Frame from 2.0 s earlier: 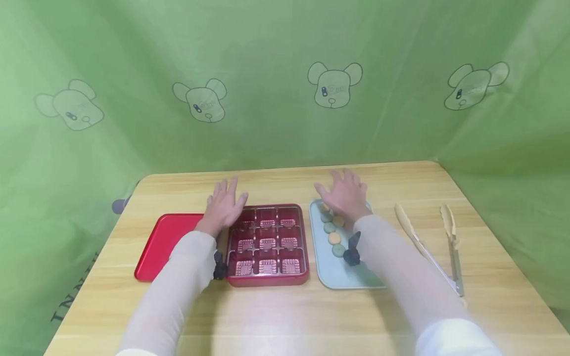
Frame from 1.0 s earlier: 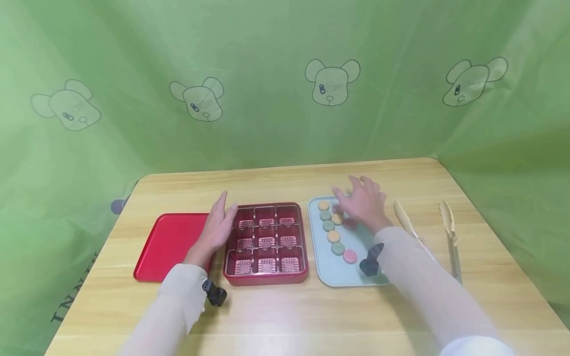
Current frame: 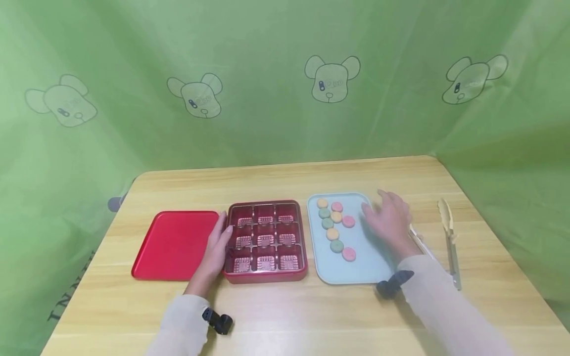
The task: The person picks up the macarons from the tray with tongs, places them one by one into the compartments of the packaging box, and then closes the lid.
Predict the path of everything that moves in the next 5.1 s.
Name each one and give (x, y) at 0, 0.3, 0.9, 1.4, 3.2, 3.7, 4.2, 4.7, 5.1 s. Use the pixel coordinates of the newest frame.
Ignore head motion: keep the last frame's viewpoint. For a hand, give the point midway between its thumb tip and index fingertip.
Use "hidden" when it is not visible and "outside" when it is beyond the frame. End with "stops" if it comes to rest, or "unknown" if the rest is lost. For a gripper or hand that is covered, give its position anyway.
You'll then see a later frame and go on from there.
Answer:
cream-tipped metal tongs: (435, 242) (435, 242) (435, 242) (433, 240) hidden (427, 242) (424, 245) (422, 250) (415, 254)
left hand: (242, 218) (243, 225) (243, 237) stops
right hand: (386, 194) (399, 198) (447, 221) (451, 239) unknown

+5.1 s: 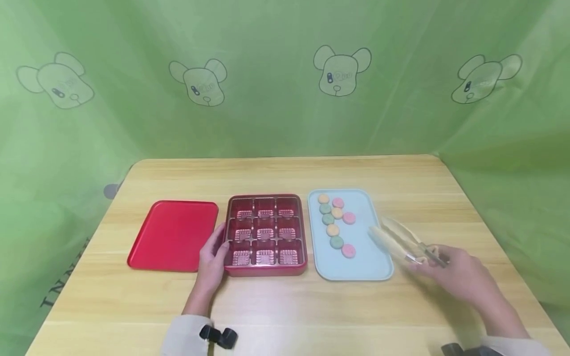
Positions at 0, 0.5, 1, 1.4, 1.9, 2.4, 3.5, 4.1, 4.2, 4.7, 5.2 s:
cream-tipped metal tongs: (419, 255) (408, 269) (399, 274) (397, 273) (397, 273) (394, 271) (357, 261) (346, 262) stops
pink macaron: (348, 251) (348, 251) (348, 251) (349, 249) (350, 250) (347, 246) (309, 240) (297, 247) stops
right hand: (430, 262) (419, 271) (410, 275) (407, 275) (408, 275) (406, 272) (370, 263) (358, 265) (356, 266) stops

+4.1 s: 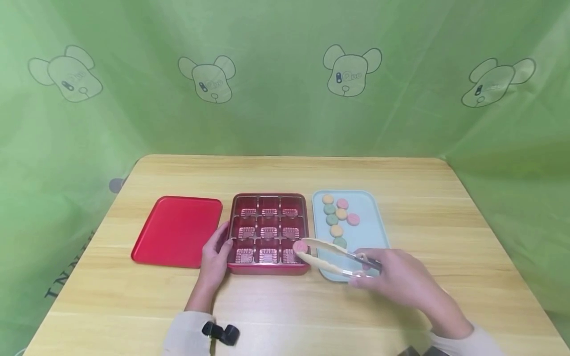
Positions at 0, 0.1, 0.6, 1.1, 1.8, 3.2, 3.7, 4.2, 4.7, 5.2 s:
cream-tipped metal tongs: (350, 264) (348, 264) (346, 264) (346, 264) (349, 262) (389, 243) stops
pink macaron: (300, 247) (298, 248) (296, 248) (296, 248) (291, 255) stops
right hand: (363, 267) (360, 268) (358, 268) (358, 268) (361, 265) (401, 244) (403, 250) (402, 253) (402, 255) (400, 247)

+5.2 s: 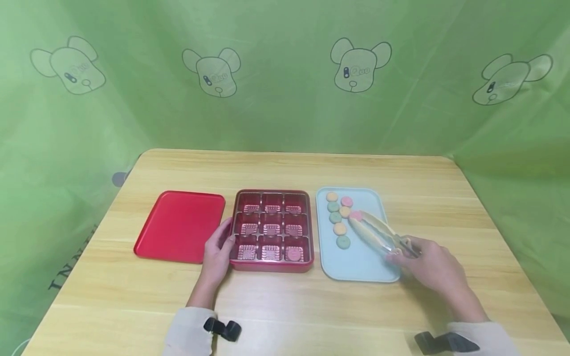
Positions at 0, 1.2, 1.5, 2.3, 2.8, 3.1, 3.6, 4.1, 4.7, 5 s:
cream-tipped metal tongs: (393, 242) (365, 246) (362, 248) (342, 254) (327, 257) (323, 257) (322, 257) (324, 257) (341, 250) (349, 244)
pink macaron: (356, 216) (322, 220) (316, 222) (294, 233) (281, 239) (276, 242) (268, 253) stops
right hand: (405, 248) (378, 253) (373, 254) (352, 260) (341, 269) (335, 264) (335, 264) (338, 265) (354, 254) (362, 248)

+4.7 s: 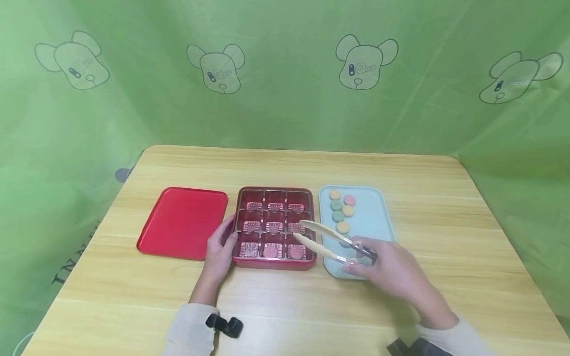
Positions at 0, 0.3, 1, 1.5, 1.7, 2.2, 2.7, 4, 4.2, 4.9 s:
cream-tipped metal tongs: (344, 249) (352, 243) (377, 227) (386, 222) (389, 222) (388, 222) (387, 222) (385, 220) (383, 220) (372, 224)
pink macaron: (350, 200) (350, 200) (350, 200) (350, 200) (350, 200) (350, 200) (349, 199) (349, 196) (346, 196) (332, 199)
right hand: (358, 253) (366, 248) (391, 234) (404, 226) (404, 228) (403, 228) (400, 229) (398, 224) (396, 225) (385, 229)

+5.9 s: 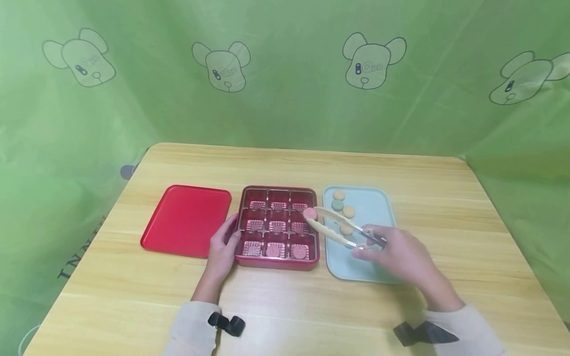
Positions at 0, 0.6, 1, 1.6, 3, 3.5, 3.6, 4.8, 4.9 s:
cream-tipped metal tongs: (354, 236) (335, 244) (321, 246) (308, 251) (310, 250) (320, 250) (322, 250) (355, 253) (357, 253)
pink macaron: (310, 214) (288, 224) (274, 229) (257, 238) (253, 249) stops
right hand: (368, 242) (349, 251) (336, 256) (319, 253) (321, 254) (333, 257) (335, 257) (365, 255) (368, 256)

